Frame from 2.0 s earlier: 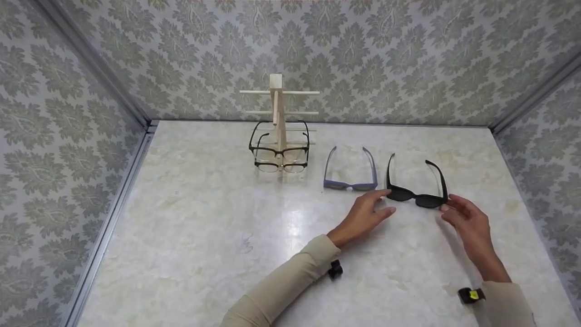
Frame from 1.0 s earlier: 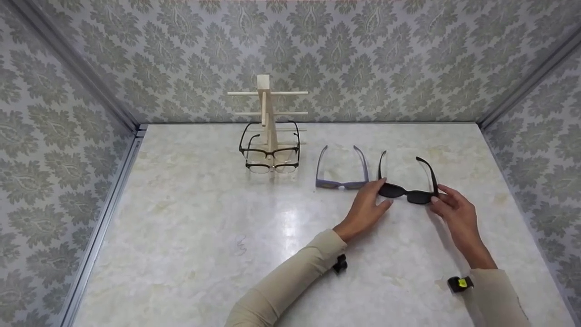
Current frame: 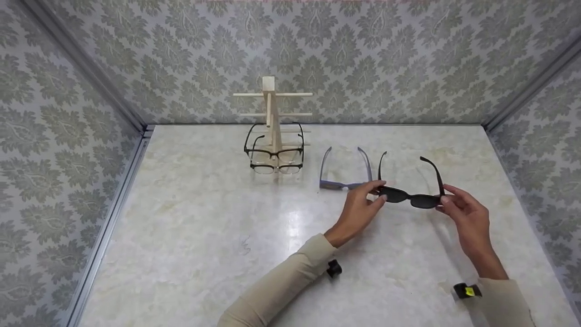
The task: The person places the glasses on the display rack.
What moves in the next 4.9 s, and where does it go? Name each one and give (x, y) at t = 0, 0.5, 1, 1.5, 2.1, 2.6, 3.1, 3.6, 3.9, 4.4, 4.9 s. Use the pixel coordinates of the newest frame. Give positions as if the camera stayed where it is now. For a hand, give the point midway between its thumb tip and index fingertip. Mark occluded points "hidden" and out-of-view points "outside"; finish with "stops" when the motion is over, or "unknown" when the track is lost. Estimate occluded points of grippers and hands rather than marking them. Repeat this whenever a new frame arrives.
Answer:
black sunglasses: (409, 196) (402, 195) (394, 195) (383, 195) (374, 191) (370, 189) (365, 186) (358, 181) (354, 177) (350, 175) (343, 176)
left hand: (381, 187) (373, 183) (362, 181) (351, 180) (341, 176) (337, 174) (330, 171) (322, 168) (318, 164) (314, 162) (307, 163)
right hand: (436, 191) (428, 191) (420, 189) (408, 187) (399, 183) (395, 181) (391, 178) (385, 173) (383, 168) (379, 165) (373, 167)

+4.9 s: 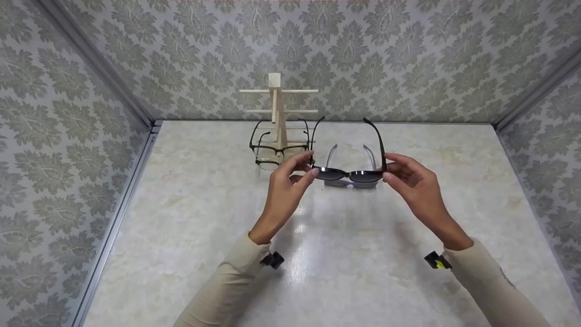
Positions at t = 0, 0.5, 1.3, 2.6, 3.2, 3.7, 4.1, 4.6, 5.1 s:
black sunglasses: (348, 174) (336, 175) (324, 176) (301, 170) (294, 163) (288, 156) (284, 151) (281, 144) (279, 138)
left hand: (311, 160) (300, 162) (286, 165) (260, 159) (253, 151) (249, 144) (246, 139) (244, 132) (242, 123)
right hand: (378, 165) (369, 164) (356, 163) (332, 157) (325, 150) (319, 143) (315, 138) (312, 132) (309, 126)

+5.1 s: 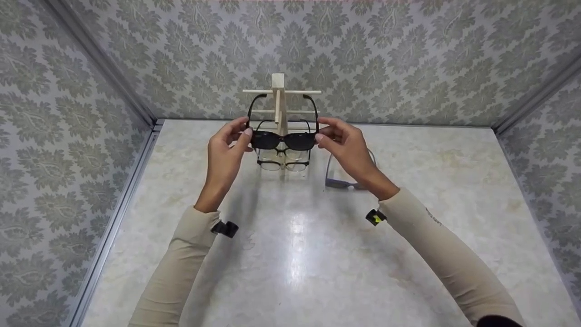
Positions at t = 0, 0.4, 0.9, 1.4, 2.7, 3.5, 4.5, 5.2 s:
left hand: (245, 123) (244, 119) (245, 119) (245, 119) (239, 141) (274, 177) (294, 184) (307, 183)
right hand: (311, 127) (310, 125) (308, 123) (307, 124) (332, 133) (359, 153) (376, 170) (376, 179)

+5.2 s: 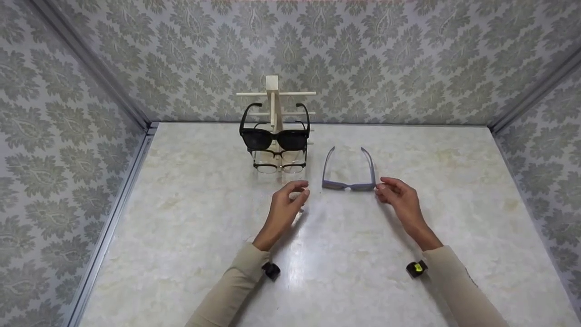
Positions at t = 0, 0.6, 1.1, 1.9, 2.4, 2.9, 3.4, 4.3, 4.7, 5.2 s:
left hand: (303, 185) (314, 183) (317, 180) (319, 176) (318, 175) (320, 177) (320, 180) (319, 180) (321, 177) (323, 171)

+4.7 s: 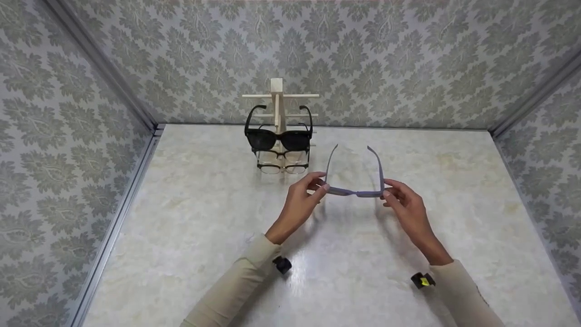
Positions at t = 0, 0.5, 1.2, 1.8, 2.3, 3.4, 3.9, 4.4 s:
purple sunglasses: (354, 193) (356, 187) (356, 179) (356, 171) (354, 165) (359, 151) (353, 147) (340, 142)
left hand: (323, 178) (325, 171) (322, 163) (320, 156) (319, 150) (323, 135) (316, 132) (301, 127)
right hand: (377, 184) (381, 178) (382, 169) (383, 161) (383, 154) (391, 139) (383, 136) (370, 129)

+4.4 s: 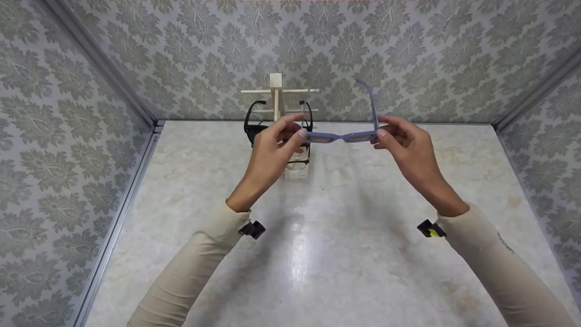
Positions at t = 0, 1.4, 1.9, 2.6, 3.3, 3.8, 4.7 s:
purple sunglasses: (340, 137) (301, 128) (289, 124) (277, 115) stops
left hand: (301, 123) (260, 113) (247, 110) (236, 101) (239, 100) (240, 102) (231, 110)
right hand: (371, 124) (334, 113) (322, 108) (308, 103) (306, 103) (306, 103) (323, 115)

